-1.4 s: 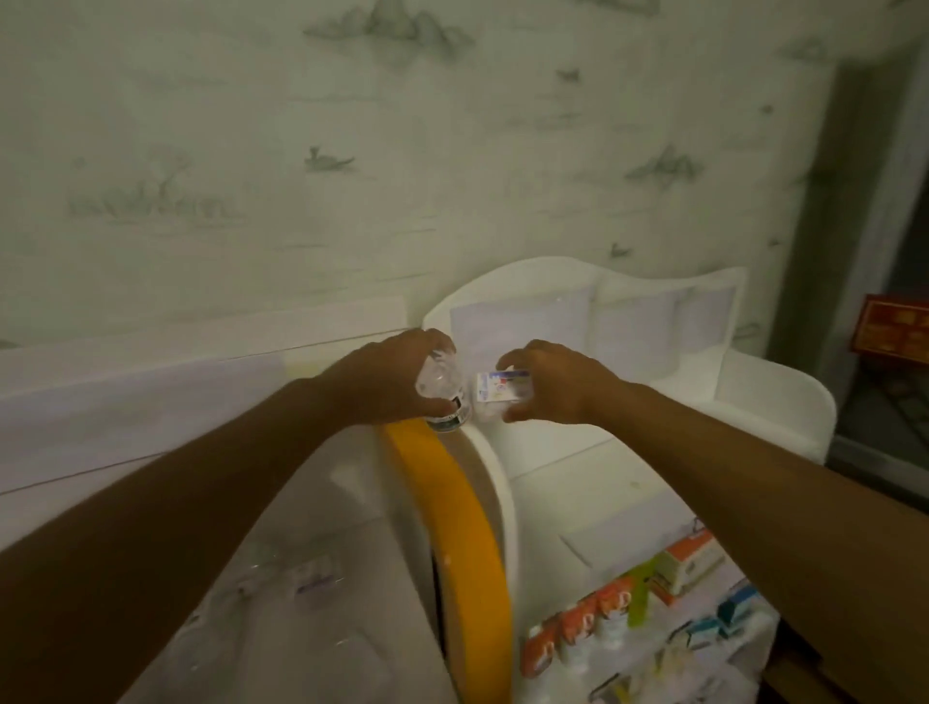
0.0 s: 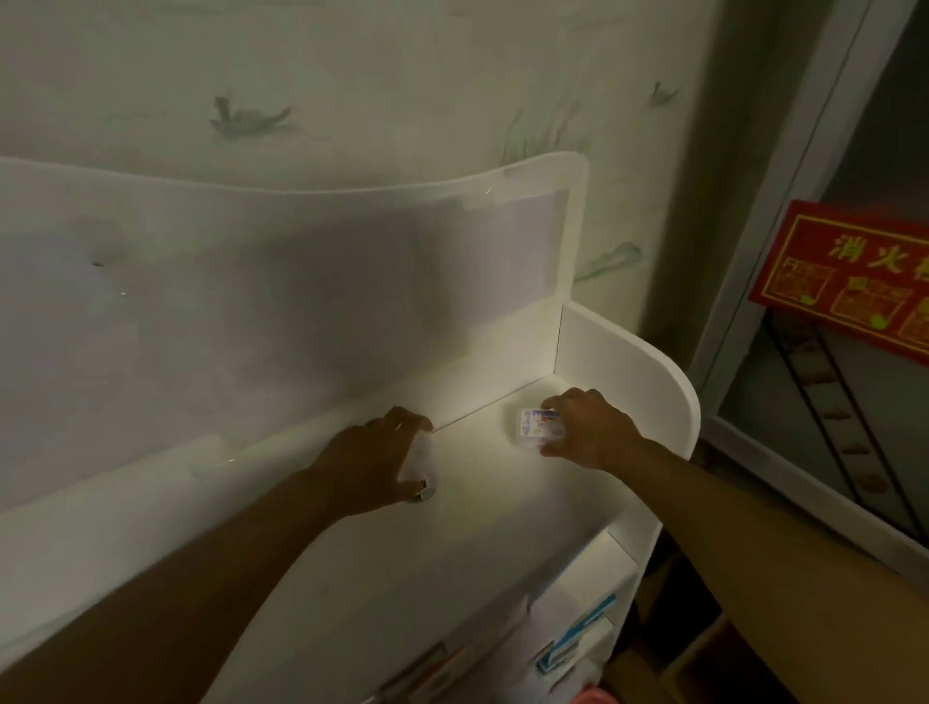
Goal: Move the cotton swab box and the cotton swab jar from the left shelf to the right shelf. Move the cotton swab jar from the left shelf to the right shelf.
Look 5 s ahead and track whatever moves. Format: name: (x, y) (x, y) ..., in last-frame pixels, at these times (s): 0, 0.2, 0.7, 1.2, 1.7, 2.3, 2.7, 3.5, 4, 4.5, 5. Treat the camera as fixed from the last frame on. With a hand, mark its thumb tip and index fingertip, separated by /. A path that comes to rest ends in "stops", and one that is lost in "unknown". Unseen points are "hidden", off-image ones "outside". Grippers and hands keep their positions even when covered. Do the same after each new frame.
flat cotton swab box with blue label: (540, 424) (539, 413) (529, 403) (525, 412) stops
cylindrical cotton swab jar with black label: (418, 467) (413, 466) (401, 466) (390, 463) stops
left hand: (436, 479)/(433, 419) (433, 473)/(431, 417) (410, 480)/(417, 407) (143, 478)/(180, 387) unknown
right hand: (535, 446)/(545, 402) (538, 435)/(542, 396) (524, 421)/(517, 376) (347, 360)/(338, 311) outside unknown

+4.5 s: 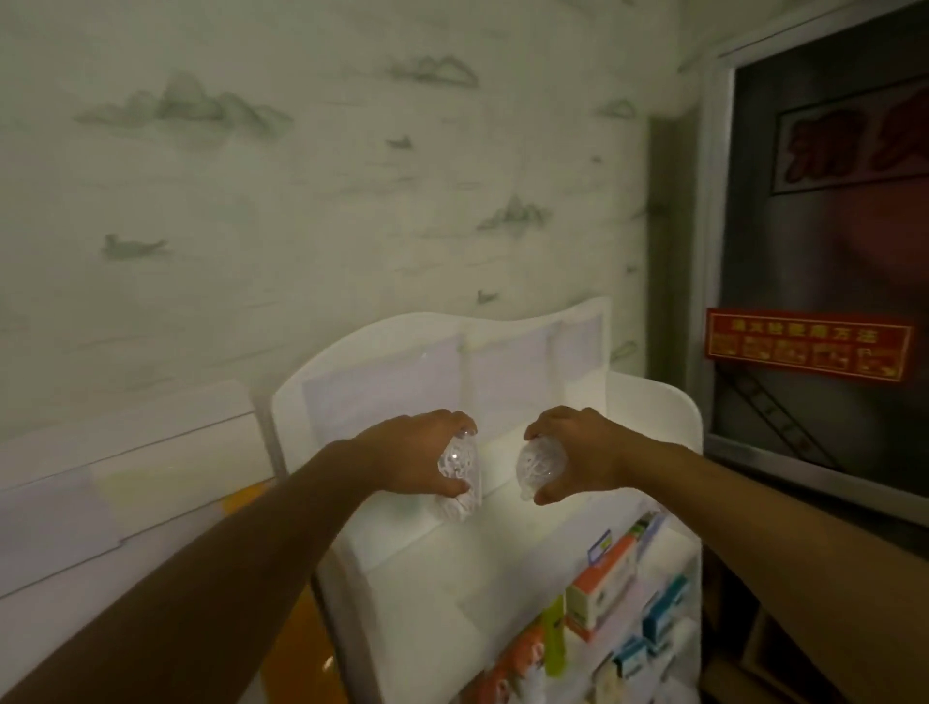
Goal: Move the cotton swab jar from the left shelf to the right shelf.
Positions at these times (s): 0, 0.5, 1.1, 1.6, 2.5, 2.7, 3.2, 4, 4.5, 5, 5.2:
rounded clear cotton swab jar: (460, 470) (525, 489) (465, 488) (402, 561) (384, 559) stops
rounded clear cotton swab jar: (540, 466) (610, 487) (516, 488) (449, 540) (449, 520) stops
left hand: (472, 486)/(476, 425) (534, 500)/(535, 454) (474, 506)/(463, 476) (408, 570)/(390, 521) (384, 468)/(372, 446) (360, 471)/(347, 447) (131, 590)/(120, 536) outside outside outside outside
right hand: (531, 500)/(523, 434) (602, 515)/(591, 466) (513, 511)/(502, 475) (453, 564)/(431, 522) (437, 466)/(417, 441) (426, 454)/(405, 431) (266, 525)/(244, 487) outside outside outside outside

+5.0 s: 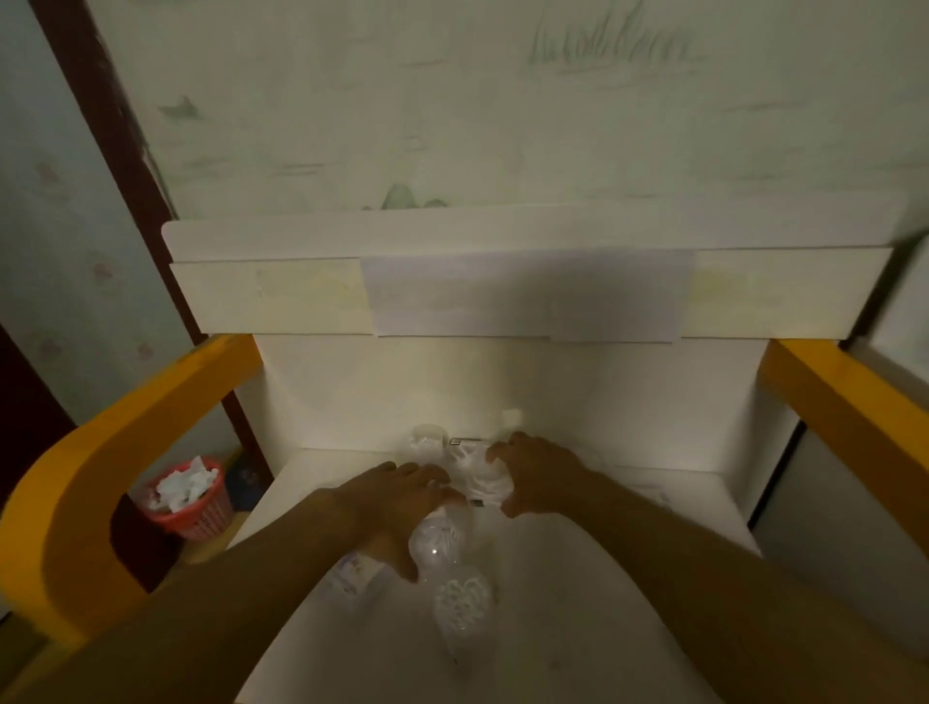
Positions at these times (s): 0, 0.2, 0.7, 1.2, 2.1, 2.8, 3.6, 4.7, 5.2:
rounded clear cotton swab jar: (440, 536) (451, 498) (695, 428) outside outside outside outside outside outside
clear cotton swab jar with black label: (488, 482) (523, 461) (843, 419) outside outside outside hidden hidden hidden
left hand: (423, 572)/(474, 488) (433, 538)/(482, 447) (672, 479)/(735, 371) outside outside outside outside outside outside
right hand: (501, 511)/(487, 452) (538, 490)/(521, 423) (840, 459)/(808, 358) outside outside outside outside outside outside

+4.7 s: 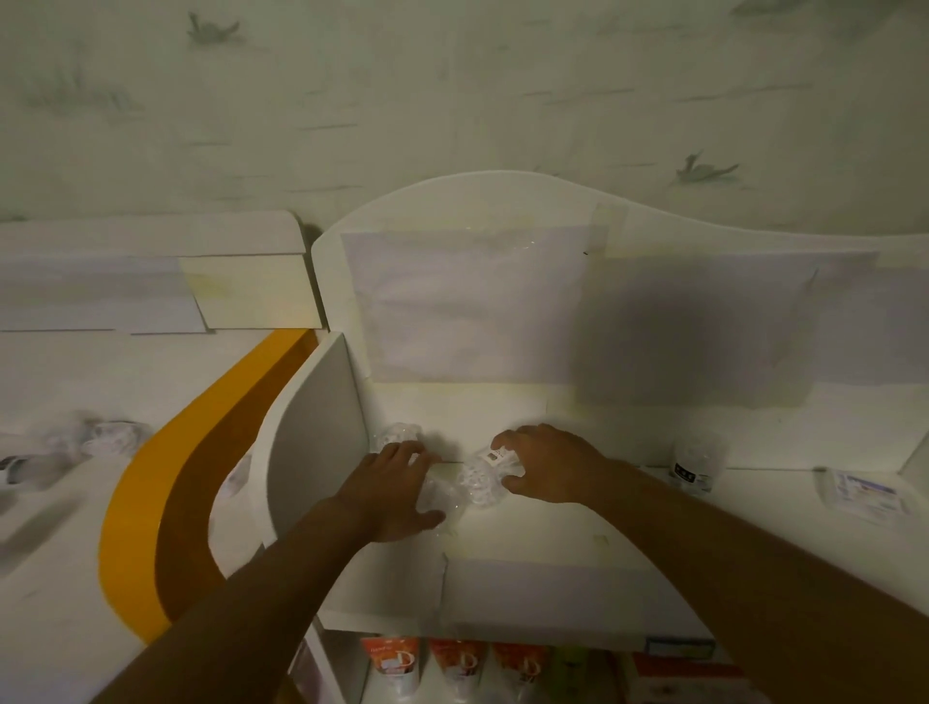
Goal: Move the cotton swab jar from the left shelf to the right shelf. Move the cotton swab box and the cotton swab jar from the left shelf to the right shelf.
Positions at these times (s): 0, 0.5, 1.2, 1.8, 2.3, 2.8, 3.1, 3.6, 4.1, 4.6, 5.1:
rounded clear cotton swab jar: (440, 502) (417, 489) stops
cotton swab box with black and green label: hidden (14, 472) (14, 472) (14, 472) (14, 472) (32, 467) (17, 437) (62, 345) (266, 413) (515, 562) (591, 476)
clear cotton swab jar: hidden hidden outside outside outside (55, 488) (55, 448) (83, 348) (326, 483) (612, 653) (701, 549)
left hand: (448, 512)/(440, 451) (396, 375)/(405, 323) outside outside outside (10, 491)/(48, 448) outside/(43, 413) (51, 377)/(97, 322) (249, 457)/(317, 386) (493, 602)/(560, 534) (582, 499)/(604, 455)
right hand: (501, 475)/(494, 441) (468, 372)/(460, 325) outside/(21, 393) outside outside (22, 517)/(61, 457) (28, 477)/(71, 418) (72, 374)/(114, 295) (301, 499)/(373, 380) (571, 669)/(633, 564) (668, 567)/(709, 508)

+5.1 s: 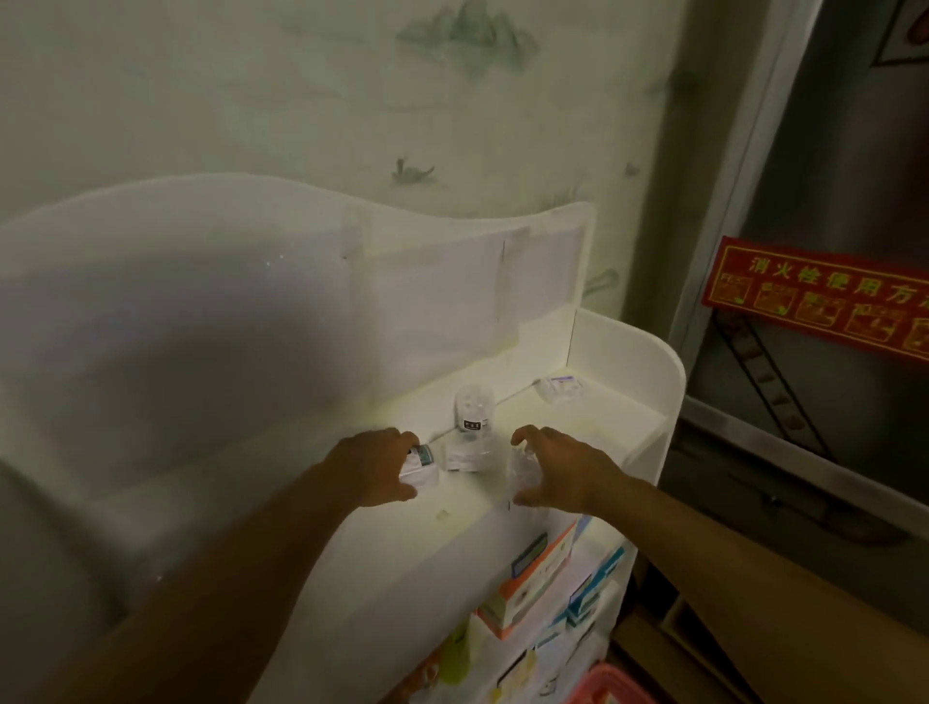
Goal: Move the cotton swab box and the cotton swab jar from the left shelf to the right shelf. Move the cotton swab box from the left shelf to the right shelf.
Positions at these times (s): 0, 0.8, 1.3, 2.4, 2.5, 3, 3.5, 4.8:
cotton swab box with black and green label: (418, 464) (435, 441) (427, 440) stops
clear cotton swab jar: (524, 470) (521, 427) (529, 426) stops
left hand: (421, 490)/(419, 440) (448, 455)/(434, 412) (431, 417)/(425, 375) unknown
right hand: (509, 500)/(512, 438) (517, 460)/(505, 404) (495, 383)/(479, 347) unknown

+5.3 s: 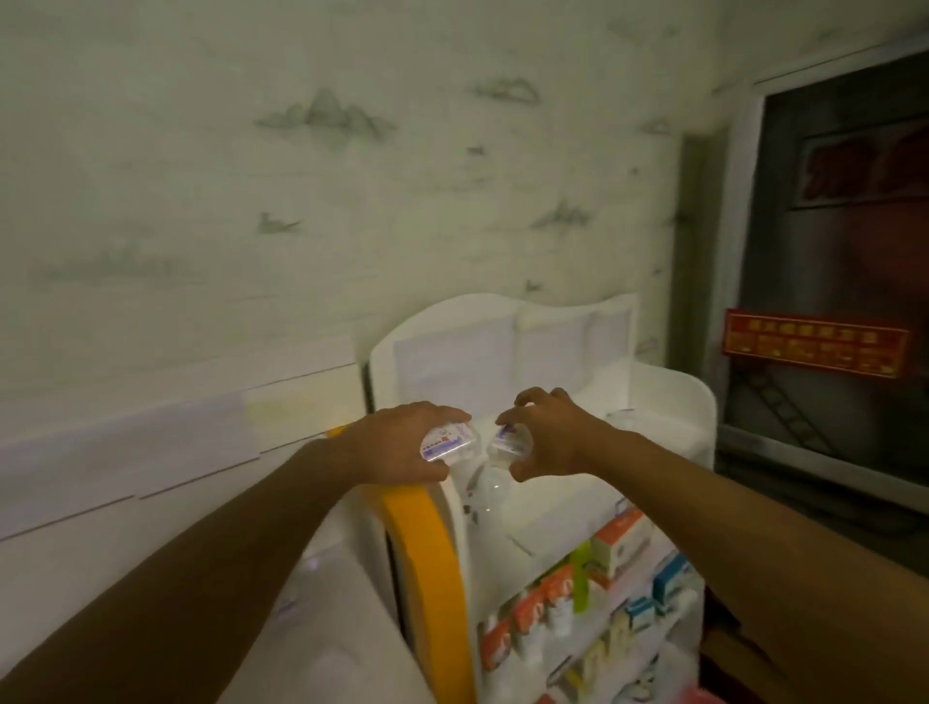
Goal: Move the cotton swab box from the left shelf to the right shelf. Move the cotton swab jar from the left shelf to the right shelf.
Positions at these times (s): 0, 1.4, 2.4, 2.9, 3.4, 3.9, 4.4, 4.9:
flat cotton swab box with blue label: (449, 443) (619, 386) (638, 396) (641, 380) hidden hidden hidden hidden
flat cotton swab box with blue label: (509, 441) (672, 411) (652, 413) (664, 393) hidden hidden hidden hidden
left hand: (454, 469)/(468, 411) (619, 397)/(621, 378) (636, 403)/(631, 385) (612, 363)/(610, 352) (504, 379)/(500, 360) (259, 528)/(253, 492) outside outside/(57, 654)
right hand: (506, 476)/(497, 421) (665, 424)/(660, 404) (645, 428)/(640, 406) (634, 365)/(623, 348) (534, 374)/(518, 356) (360, 473)/(332, 443) (179, 587)/(147, 557) (157, 619)/(141, 592)

